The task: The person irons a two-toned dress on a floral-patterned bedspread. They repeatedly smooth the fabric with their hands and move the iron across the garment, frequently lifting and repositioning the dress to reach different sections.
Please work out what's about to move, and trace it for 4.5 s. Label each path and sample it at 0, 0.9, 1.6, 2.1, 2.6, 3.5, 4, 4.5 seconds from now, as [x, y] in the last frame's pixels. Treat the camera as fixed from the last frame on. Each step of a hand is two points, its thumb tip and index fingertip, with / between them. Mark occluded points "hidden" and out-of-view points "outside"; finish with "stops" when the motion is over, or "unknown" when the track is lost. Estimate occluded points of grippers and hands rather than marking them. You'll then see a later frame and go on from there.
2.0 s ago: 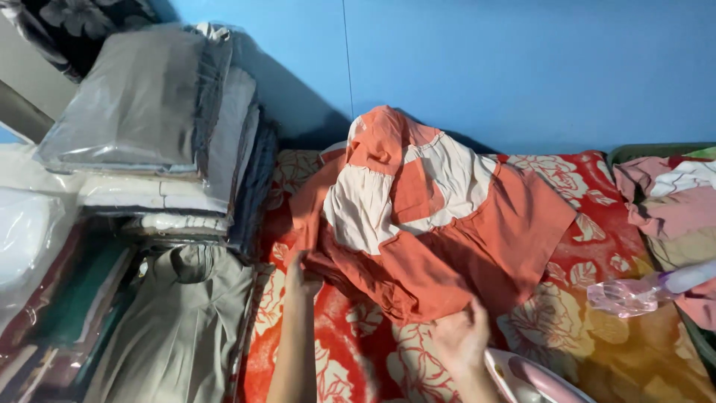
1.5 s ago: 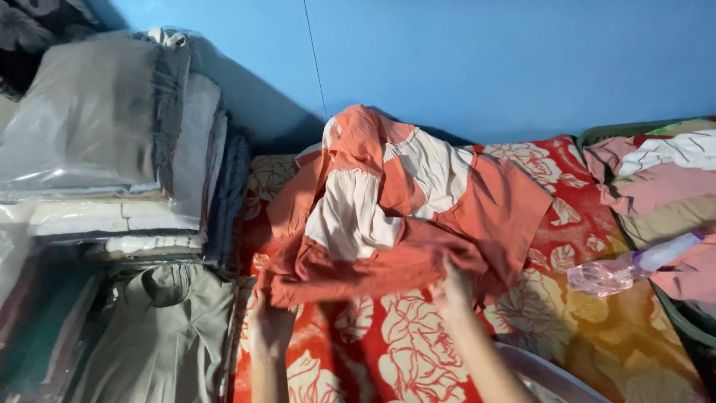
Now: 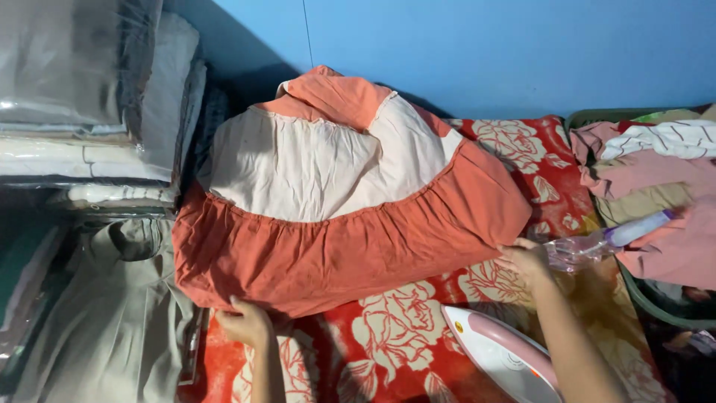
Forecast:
white and pink iron: [506, 356] [514, 314] [480, 274] [445, 271] [425, 278] [354, 293] [341, 305] [347, 293]
left hand: [234, 298]/[235, 309] [320, 296]/[318, 317] [317, 307]/[308, 322] [316, 307]/[311, 325] [291, 313]/[289, 331] [276, 321]/[259, 321] [277, 324]/[267, 328] [274, 326]/[263, 329]
right hand: [496, 248]/[503, 244] [510, 286]/[527, 301] [460, 271]/[478, 268] [421, 277]/[447, 271] [406, 291]/[419, 277] [336, 318]/[358, 289] [330, 330]/[346, 298] [330, 303]/[352, 279]

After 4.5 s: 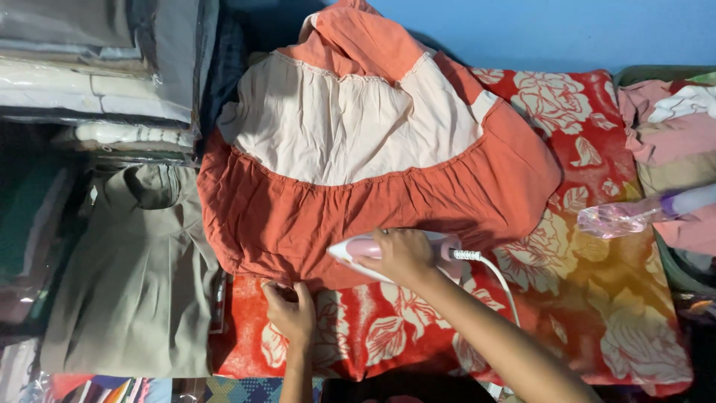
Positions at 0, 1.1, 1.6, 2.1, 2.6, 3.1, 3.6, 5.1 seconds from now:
white and pink iron: [395, 255] [440, 269] [531, 260] [514, 240] [519, 255] [506, 236] [492, 214] [470, 230]
left hand: [295, 285]/[284, 289] [300, 286]/[278, 290] [458, 183]/[459, 170] [454, 159]/[459, 151] [448, 160]/[455, 150] [437, 168]/[445, 156] [439, 163]/[447, 148] [425, 183]/[431, 159]
right hand: [355, 264]/[376, 240] [403, 277]/[417, 251] [529, 244]/[531, 221] [520, 230]/[517, 210] [526, 243]/[524, 228] [514, 228]/[511, 208] [497, 202]/[497, 183] [471, 217]/[474, 197]

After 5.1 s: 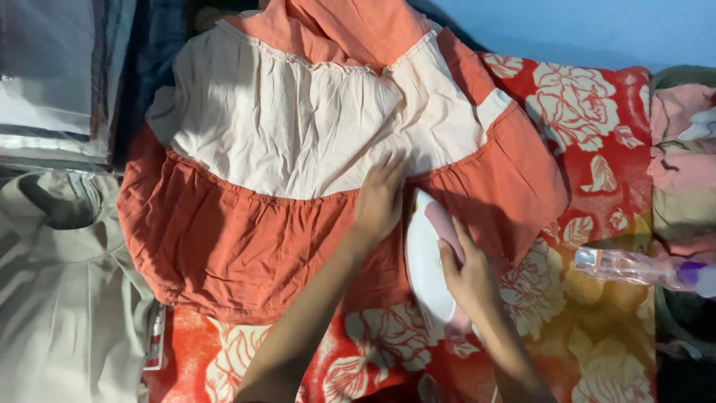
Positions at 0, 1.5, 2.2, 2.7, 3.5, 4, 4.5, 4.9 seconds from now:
white and pink iron: [439, 263] [438, 270] [443, 346] [429, 309] [416, 259] [421, 299] [408, 276] [418, 292]
left hand: [397, 188]/[408, 160] [385, 268]/[383, 234] [397, 210]/[402, 181] [386, 157]/[398, 140] stops
right hand: [442, 249]/[452, 219] [446, 230]/[453, 208] [449, 337]/[448, 299] [434, 303]/[443, 271] [423, 242]/[435, 219] [430, 286]/[442, 257] [415, 257]/[427, 230] [426, 280]/[438, 248]

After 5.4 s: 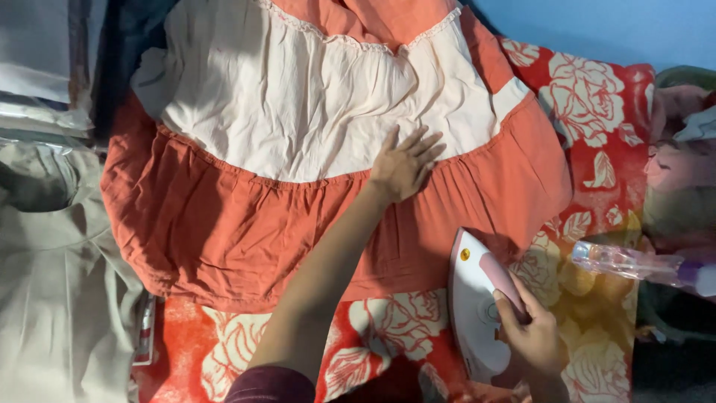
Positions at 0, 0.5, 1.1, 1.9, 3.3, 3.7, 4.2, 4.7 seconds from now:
coral and cream tiered dress: [333, 146] [333, 146] [333, 146] [333, 146] [343, 136] [360, 59] outside [367, 135]
white and pink iron: [487, 305] [476, 240] [512, 311] [509, 355] outside stops
left hand: [435, 164]/[445, 145] [433, 142]/[442, 129] [433, 147]/[441, 129] [349, 316]/[353, 276] [131, 242]/[171, 210] outside unknown
right hand: [500, 296]/[510, 271] [476, 220]/[485, 197] [515, 297]/[529, 275] [499, 323]/[500, 291] [511, 267]/[514, 240] [572, 16]/[580, 17] outside [500, 222]/[511, 207]

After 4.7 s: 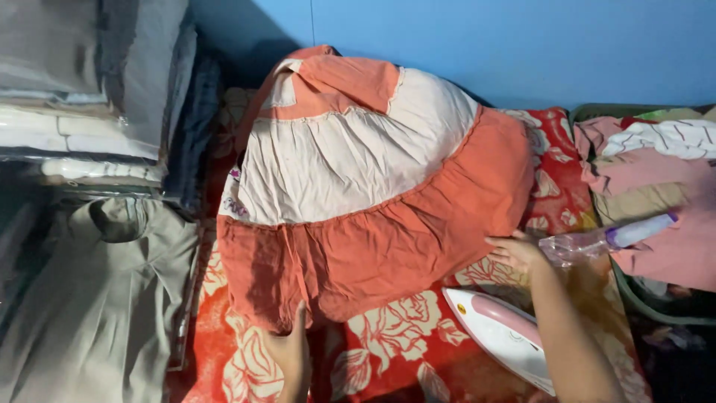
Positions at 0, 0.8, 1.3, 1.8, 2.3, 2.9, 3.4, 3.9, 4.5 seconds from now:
coral and cream tiered dress: [369, 190] [371, 192] [372, 189] [371, 186] [381, 182] [375, 182] [378, 181] [381, 180] [382, 186]
white and pink iron: [503, 336] [530, 291] [539, 256] [541, 275] [513, 275] [469, 282] [430, 293] [415, 297] [414, 296]
left hand: [297, 303]/[274, 309] [377, 299]/[371, 310] [411, 298]/[414, 308] [369, 304]/[370, 324] [313, 312]/[306, 320] [304, 322]/[290, 336] [293, 324]/[286, 333] [288, 328]/[285, 333] [289, 332]/[281, 333]
right hand: [489, 241]/[496, 229] [511, 271]/[520, 264] [491, 231]/[504, 229] [476, 280]/[470, 260] [446, 284]/[441, 269] [412, 276]/[405, 274] [381, 306]/[387, 286] [359, 317]/[375, 299] [348, 312]/[356, 292]

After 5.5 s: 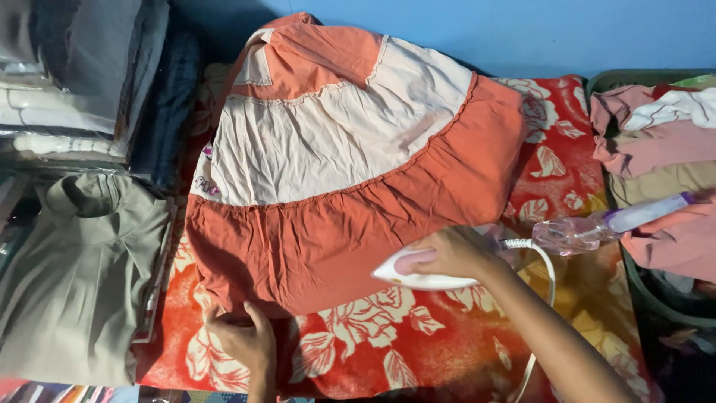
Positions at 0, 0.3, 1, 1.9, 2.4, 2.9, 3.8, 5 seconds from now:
white and pink iron: [442, 261] [427, 263] [431, 264] [475, 277] [437, 216] [438, 218] [460, 281] [405, 237]
left hand: [245, 304]/[220, 309] [308, 297]/[296, 274] [340, 291]/[325, 262] [391, 170]/[396, 158] [388, 160]/[397, 154] [385, 156]/[392, 150] [365, 176]/[373, 163] [358, 162]/[371, 160]
right hand: [410, 265]/[406, 253] [390, 266]/[394, 263] [390, 254]/[406, 246] [472, 269]/[477, 244] [429, 202]/[435, 181] [432, 204]/[436, 185] [453, 277]/[461, 249] [397, 222]/[406, 202]

